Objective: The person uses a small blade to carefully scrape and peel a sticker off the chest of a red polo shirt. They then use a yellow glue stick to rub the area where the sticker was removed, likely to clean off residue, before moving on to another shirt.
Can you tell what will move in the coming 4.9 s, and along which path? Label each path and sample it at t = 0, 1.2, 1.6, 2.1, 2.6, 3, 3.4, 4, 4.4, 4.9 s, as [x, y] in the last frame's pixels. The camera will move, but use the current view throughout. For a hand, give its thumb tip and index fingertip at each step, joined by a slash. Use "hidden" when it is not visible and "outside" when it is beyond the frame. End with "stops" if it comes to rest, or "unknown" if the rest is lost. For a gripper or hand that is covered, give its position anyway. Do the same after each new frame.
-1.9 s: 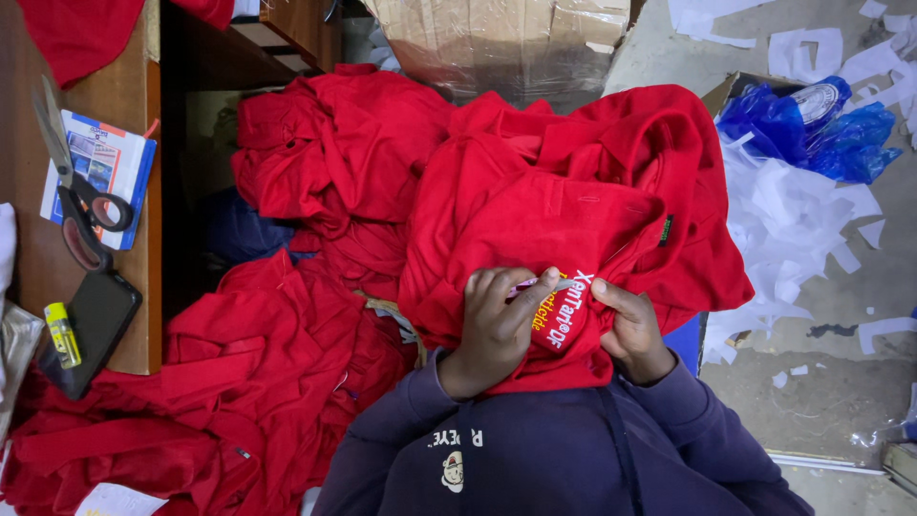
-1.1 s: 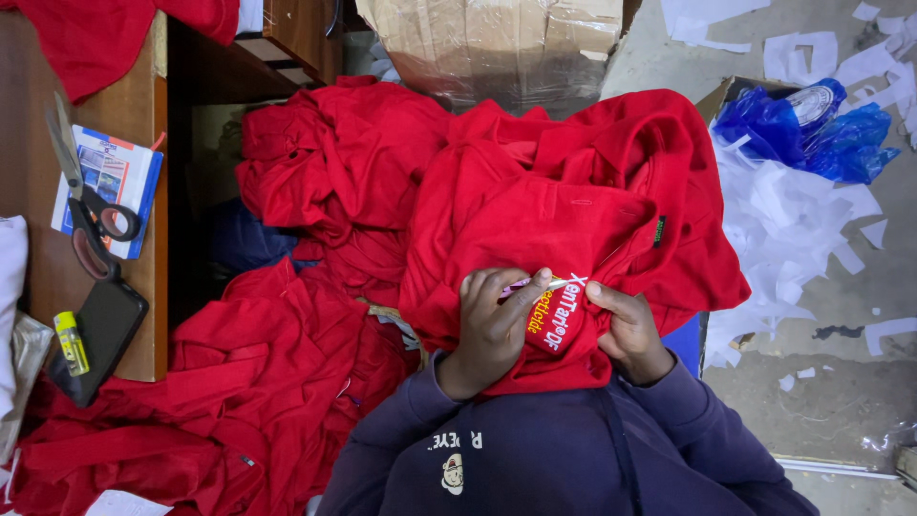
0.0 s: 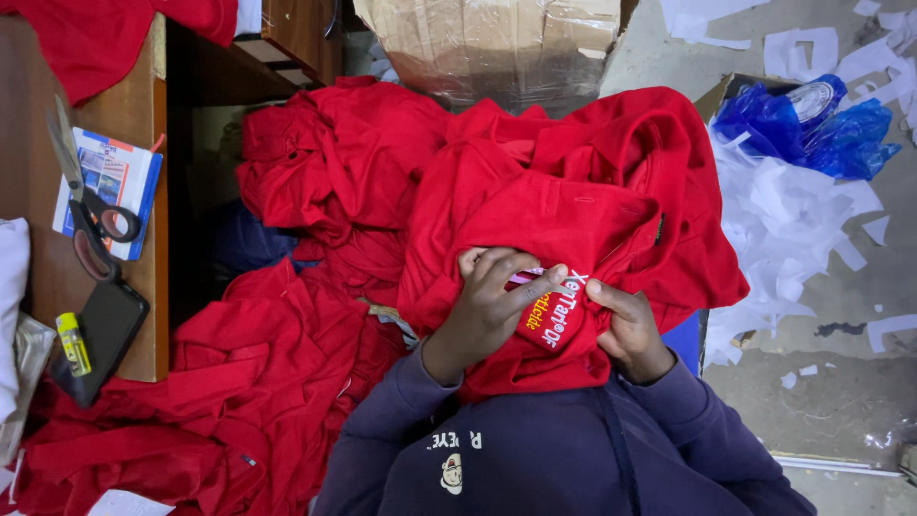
small pink-handled thread snips: [536, 272] [534, 295] [536, 293] [536, 289] [533, 291] [534, 290] [537, 311] [537, 311] [541, 314] [544, 310]
left hand: [529, 285]/[562, 274] [543, 311]/[559, 285] [543, 310]/[563, 285] [544, 303]/[560, 285] [539, 301]/[557, 283] [538, 300]/[558, 284] [545, 326]/[556, 300] stops

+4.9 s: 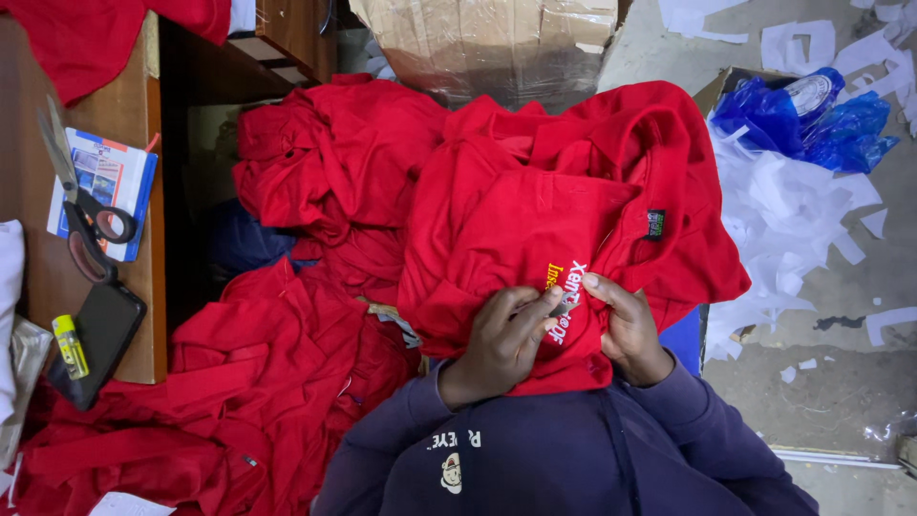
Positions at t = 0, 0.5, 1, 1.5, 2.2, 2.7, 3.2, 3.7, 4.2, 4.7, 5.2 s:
small pink-handled thread snips: [546, 308] [538, 304] [540, 303] [538, 302] [522, 298] [523, 294] [519, 294] [522, 296] [525, 297] [537, 329] [542, 325]
left hand: [551, 320]/[560, 294] [539, 312]/[558, 298] [535, 313]/[560, 299] [535, 313]/[559, 297] [533, 311]/[552, 293] [536, 309]/[550, 299] [533, 308]/[546, 298] [522, 307]/[550, 301] [532, 309]/[537, 285] [546, 335]/[550, 309] [549, 335]/[553, 310]
right hand: [585, 292]/[580, 270] [589, 291]/[591, 267] [585, 297]/[592, 268] [584, 288]/[591, 261] [584, 285]/[586, 265] [587, 287]/[585, 271] [568, 296]/[569, 275] [588, 309]/[587, 298] [592, 317]/[579, 282] [590, 301]/[594, 260] [585, 308]/[592, 264]

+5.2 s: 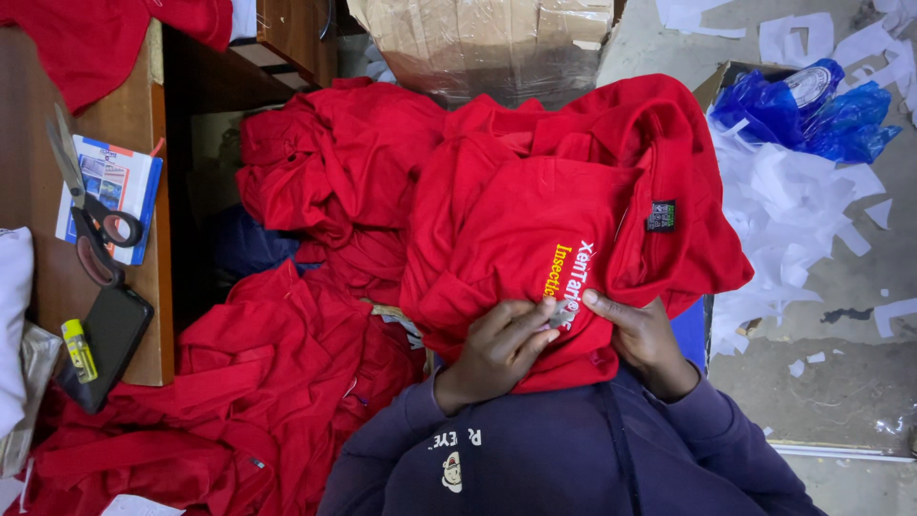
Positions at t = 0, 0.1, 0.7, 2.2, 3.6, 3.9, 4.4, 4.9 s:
small pink-handled thread snips: [545, 317] [541, 316] [543, 311] [533, 304] [566, 348] [549, 368] [540, 325] [520, 277]
left hand: [551, 327]/[555, 302] [549, 326]/[555, 307] [545, 325]/[549, 303] [536, 316]/[547, 310] [577, 353]/[594, 336] [573, 419]/[610, 391] [544, 322]/[577, 304] [534, 274]/[545, 256]
right hand: [587, 300]/[594, 256] [590, 301]/[596, 260] [588, 304]/[588, 267] [589, 300]/[586, 266] [629, 267]/[592, 246] [597, 303]/[595, 263] [590, 330]/[576, 306] [616, 315]/[607, 287]

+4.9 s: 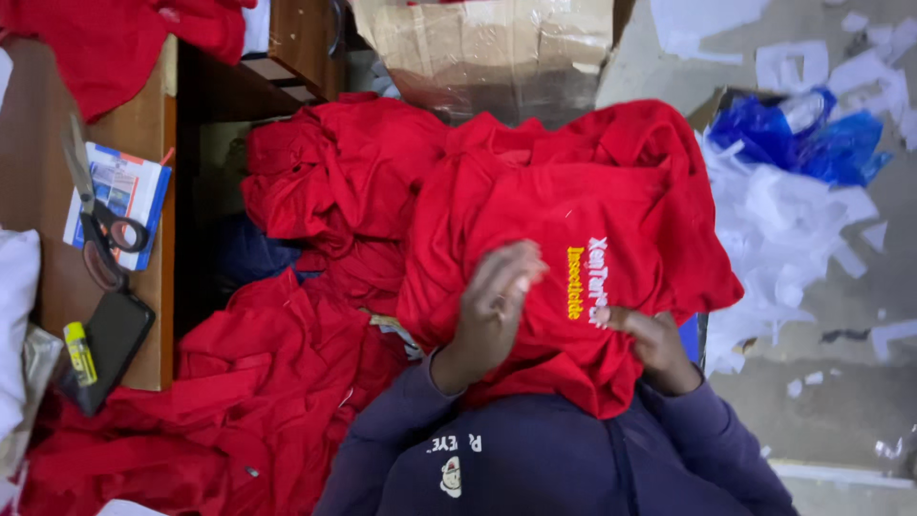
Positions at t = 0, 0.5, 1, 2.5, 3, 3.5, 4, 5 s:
small pink-handled thread snips: [517, 290] [532, 321] [545, 330] stops
left hand: [531, 287]/[542, 270] [542, 323]/[561, 304] [557, 345]/[562, 303] [556, 340]/[564, 309] [552, 332]/[558, 307] [553, 343]/[557, 311] stops
right hand: [611, 330]/[603, 303] [590, 325]/[588, 287] [588, 324]/[588, 282] [582, 325]/[586, 283] stops

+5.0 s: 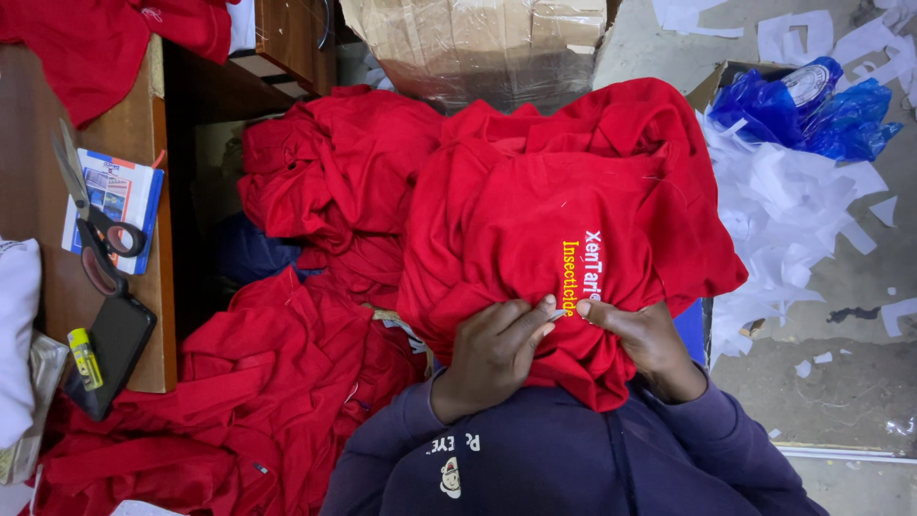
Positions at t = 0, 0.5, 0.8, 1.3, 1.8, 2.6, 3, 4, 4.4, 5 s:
right hand: [580, 309]/[587, 264] [582, 308]/[584, 266] [579, 311]/[576, 274] [577, 314]/[571, 277] [578, 310]/[586, 273] [576, 313]/[585, 272] [575, 314]/[585, 273] [576, 314]/[583, 276] stops

